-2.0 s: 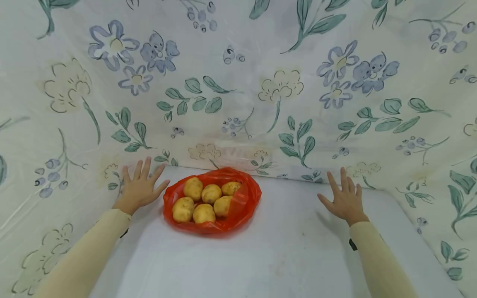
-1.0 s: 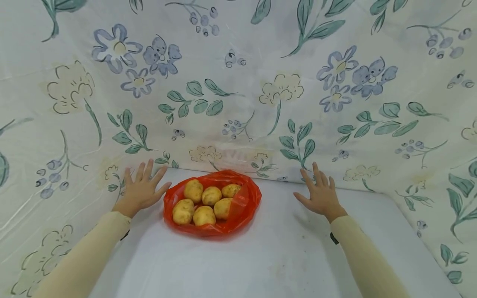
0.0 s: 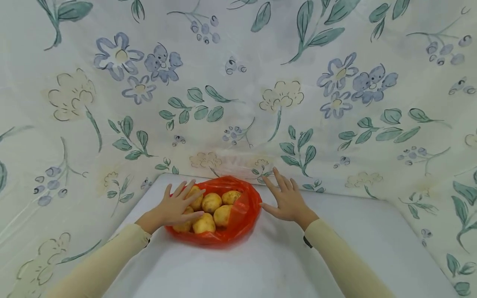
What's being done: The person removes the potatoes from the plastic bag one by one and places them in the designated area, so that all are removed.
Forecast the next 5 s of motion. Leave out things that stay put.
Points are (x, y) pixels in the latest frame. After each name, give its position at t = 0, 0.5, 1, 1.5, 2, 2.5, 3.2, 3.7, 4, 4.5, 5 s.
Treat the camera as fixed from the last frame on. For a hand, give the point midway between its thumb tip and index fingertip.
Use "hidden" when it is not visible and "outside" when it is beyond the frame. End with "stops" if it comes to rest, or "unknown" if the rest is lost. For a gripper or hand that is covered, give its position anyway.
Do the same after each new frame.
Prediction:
right hand: (250, 190) (235, 191) (216, 195) unknown

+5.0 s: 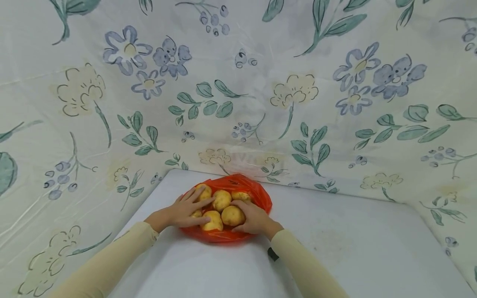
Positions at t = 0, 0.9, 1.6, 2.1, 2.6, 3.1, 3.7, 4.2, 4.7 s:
yellow potato: (233, 215) (232, 216) (233, 216) (232, 217) (232, 217) (234, 214) (236, 206) (235, 202) (238, 199)
right hand: (219, 215) (220, 216) (220, 216) (220, 217) (219, 217) (221, 213) (220, 205) (219, 202) (221, 194)

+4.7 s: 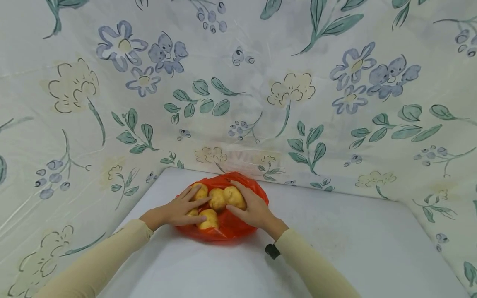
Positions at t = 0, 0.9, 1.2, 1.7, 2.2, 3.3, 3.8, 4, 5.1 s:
yellow potato: (235, 198) (238, 193) (240, 191) (245, 189) (246, 191) (251, 187) (259, 184) (263, 184) (275, 185)
right hand: (217, 192) (221, 186) (224, 182) (225, 185) (229, 189) (235, 184) (242, 181) (245, 181) (258, 183)

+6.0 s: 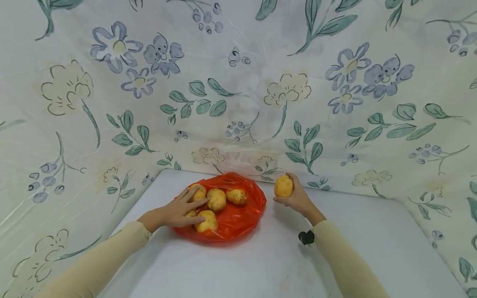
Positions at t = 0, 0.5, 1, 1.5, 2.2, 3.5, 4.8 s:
yellow potato: (284, 187) (285, 190) (283, 194) (280, 197) stops
right hand: (267, 184) (269, 187) (267, 192) (264, 193) (265, 195) (265, 198) (265, 200)

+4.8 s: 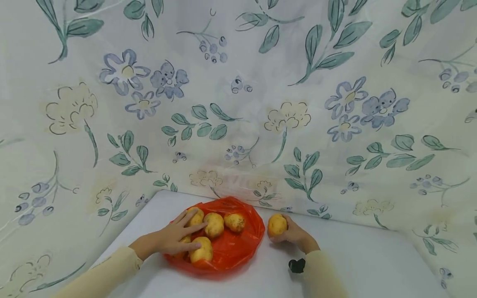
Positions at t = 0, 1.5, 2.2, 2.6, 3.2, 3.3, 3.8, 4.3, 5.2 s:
right hand: (264, 224) (263, 225) (263, 225) (264, 225) (263, 222) (262, 222) (264, 222) (269, 219) (290, 207)

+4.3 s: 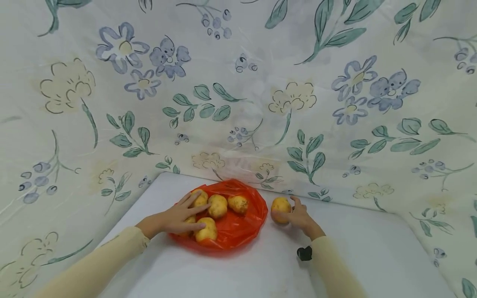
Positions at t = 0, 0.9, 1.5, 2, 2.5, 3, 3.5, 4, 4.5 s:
right hand: (270, 202) (291, 191) (291, 192) (290, 192) (287, 190) (280, 189) (275, 187) (270, 186) (265, 186)

